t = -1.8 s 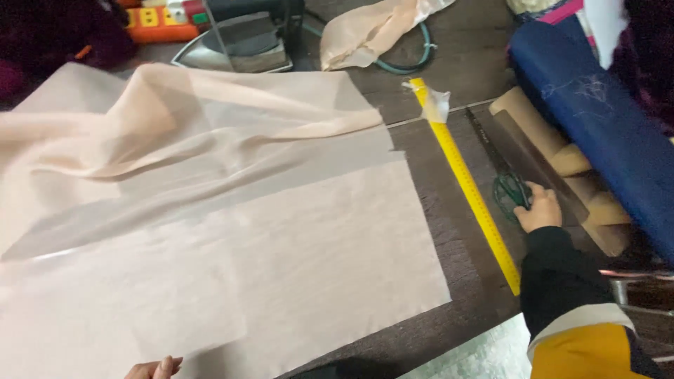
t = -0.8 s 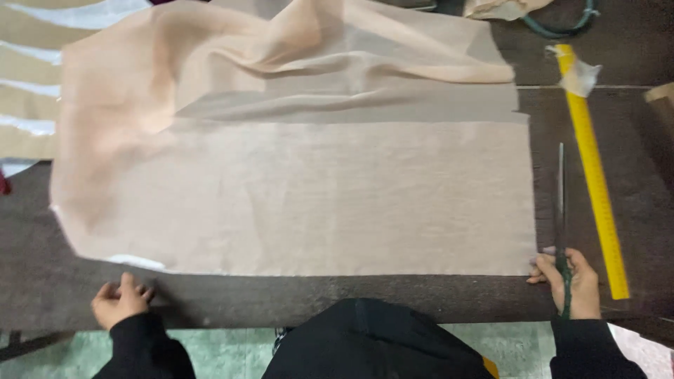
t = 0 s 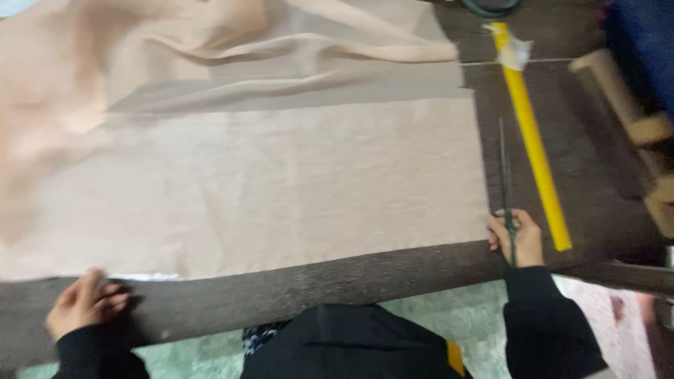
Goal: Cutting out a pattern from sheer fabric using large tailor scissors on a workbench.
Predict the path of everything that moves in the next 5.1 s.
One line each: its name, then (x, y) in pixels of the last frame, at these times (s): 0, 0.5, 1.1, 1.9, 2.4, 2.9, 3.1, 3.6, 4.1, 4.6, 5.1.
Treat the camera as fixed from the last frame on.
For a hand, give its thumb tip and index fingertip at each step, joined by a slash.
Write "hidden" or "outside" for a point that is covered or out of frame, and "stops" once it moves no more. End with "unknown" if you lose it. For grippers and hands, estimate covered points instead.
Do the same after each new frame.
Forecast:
green-handled tailor scissors: (508, 195) (515, 208) (507, 207) (513, 211) stops
sheer peach fabric: (237, 126) (236, 125) (231, 128) (239, 144) (231, 149) (245, 146) (252, 145) (255, 142) (252, 139) (237, 145) (250, 138)
left hand: (97, 270)/(101, 277) (99, 266)/(91, 275) (78, 272)/(84, 279) unknown
right hand: (491, 220)/(499, 217) (496, 232)/(510, 226) (488, 233)/(496, 229) (498, 235)/(511, 225) stops

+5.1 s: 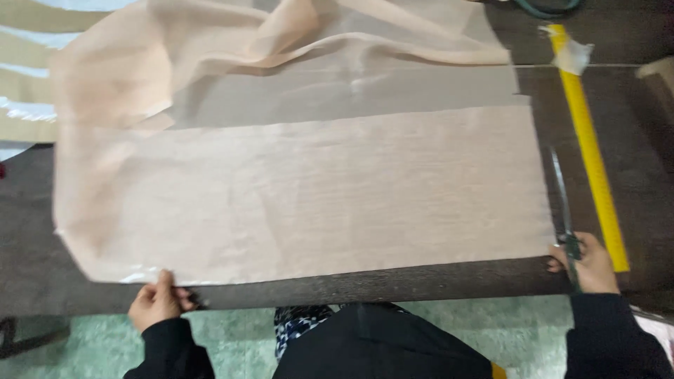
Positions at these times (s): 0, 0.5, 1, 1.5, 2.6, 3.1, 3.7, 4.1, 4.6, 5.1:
green-handled tailor scissors: (567, 221) (570, 218) (569, 218) (570, 218) (563, 222) (595, 259) (601, 343) (597, 351) (599, 334) (594, 330)
sheer peach fabric: (295, 132) (317, 129) (314, 130) (307, 130) (271, 140) (265, 128) stops
left hand: (166, 270)/(170, 292) (156, 275)/(147, 272) (220, 243)/(198, 216) (198, 240)/(171, 218) (295, 267)/(287, 247) (290, 274)/(287, 254) (447, 298)/(465, 276) (546, 289)/(553, 262) (553, 286)/(555, 260) (553, 286)/(558, 260)
right hand: (550, 249)/(564, 238) (554, 244)/(567, 239) (554, 246)/(567, 239) (554, 247)/(568, 239) (548, 248)/(562, 239) (571, 278)/(582, 274) (596, 354)/(599, 375) (604, 364)/(587, 364) (595, 339)/(571, 338) (595, 334)/(571, 326)

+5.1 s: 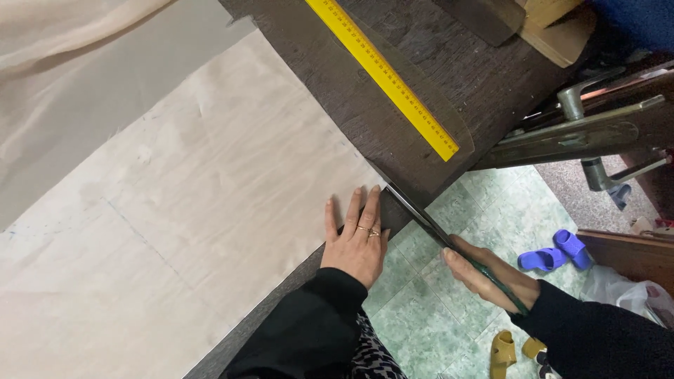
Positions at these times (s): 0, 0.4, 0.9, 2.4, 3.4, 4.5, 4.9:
green-handled tailor scissors: (448, 242) (444, 239) (443, 237) (430, 219) (419, 203) (400, 181) (402, 187)
right hand: (446, 253)/(433, 246) (441, 253)/(444, 266) (438, 253)/(446, 265) (426, 225)/(420, 246) (414, 213)/(408, 225) (395, 194)/(391, 198) (391, 196)/(397, 209)

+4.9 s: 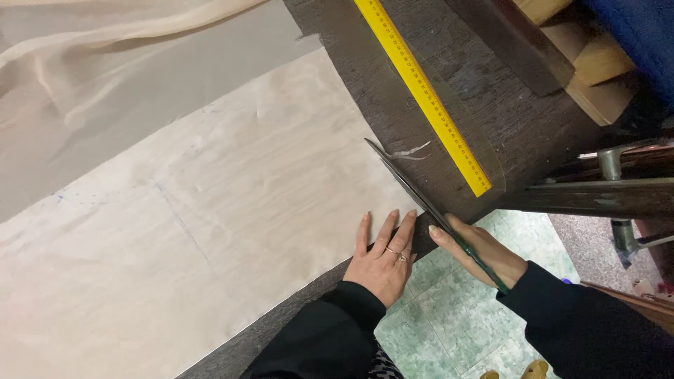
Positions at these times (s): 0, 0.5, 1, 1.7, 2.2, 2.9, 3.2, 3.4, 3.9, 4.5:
green-handled tailor scissors: (437, 216) (438, 218) (438, 213) (430, 195) (428, 193) (421, 175) (423, 172) (424, 170) (410, 172) (411, 159)
left hand: (412, 254)/(414, 223) (413, 254)/(412, 223) (414, 255)/(414, 225) (417, 255)/(417, 222) (417, 253)/(417, 222) (418, 253)/(416, 221) (417, 252)/(414, 224) (410, 256)/(414, 225) (321, 195)/(298, 151) (343, 182)/(321, 139)
right hand: (427, 223)/(428, 236) (431, 230)/(423, 238) (431, 228)/(419, 230) (424, 206)/(412, 195) (424, 208)/(422, 208) (419, 187)/(417, 201) (421, 185)/(428, 202) (418, 182)/(409, 187) (395, 174)/(406, 189) (408, 157)/(423, 161)

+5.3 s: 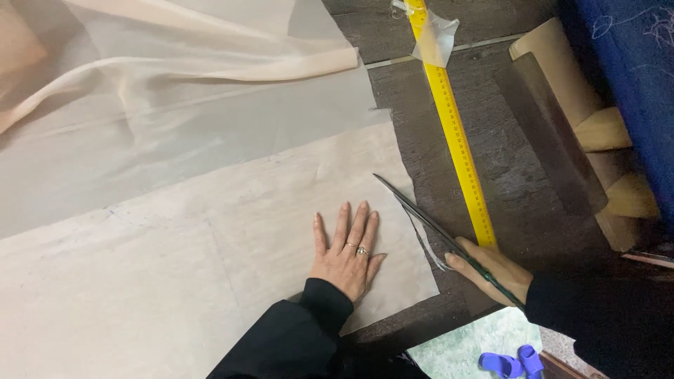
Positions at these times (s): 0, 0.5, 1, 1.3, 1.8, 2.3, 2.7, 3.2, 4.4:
green-handled tailor scissors: (450, 242) (443, 224) (440, 221) (441, 219) (443, 211) (438, 199) (439, 194) (427, 184) (412, 170)
right hand: (449, 254)/(460, 238) (452, 235)/(450, 227) (439, 233)/(449, 238) (444, 232)/(450, 222) (445, 225)/(464, 233) (441, 214)/(443, 203) (442, 211)/(463, 217) (432, 199)/(451, 202) (420, 185)/(442, 184)

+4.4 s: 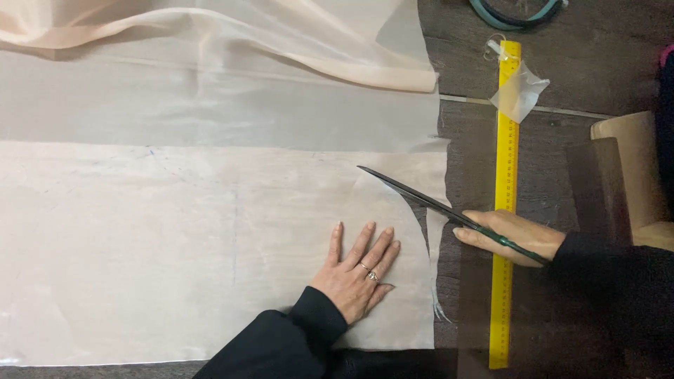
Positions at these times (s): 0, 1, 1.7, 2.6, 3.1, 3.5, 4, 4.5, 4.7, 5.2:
green-handled tailor scissors: (453, 215) (428, 193) (422, 187) (427, 186) (436, 168) (418, 113) (386, 66) (381, 57) stops
left hand: (393, 288)/(401, 242) (392, 288)/(399, 241) (391, 288)/(397, 241) (394, 284)/(390, 235) (368, 219)/(353, 178) stops
right hand: (456, 234)/(479, 241) (431, 211)/(437, 215) (427, 206)/(447, 210) (431, 204)/(455, 208) (447, 185)/(462, 188) (430, 131)/(433, 133) (404, 75)/(414, 62) (400, 68)/(404, 46) (397, 69)/(399, 52) (394, 69)/(402, 47)

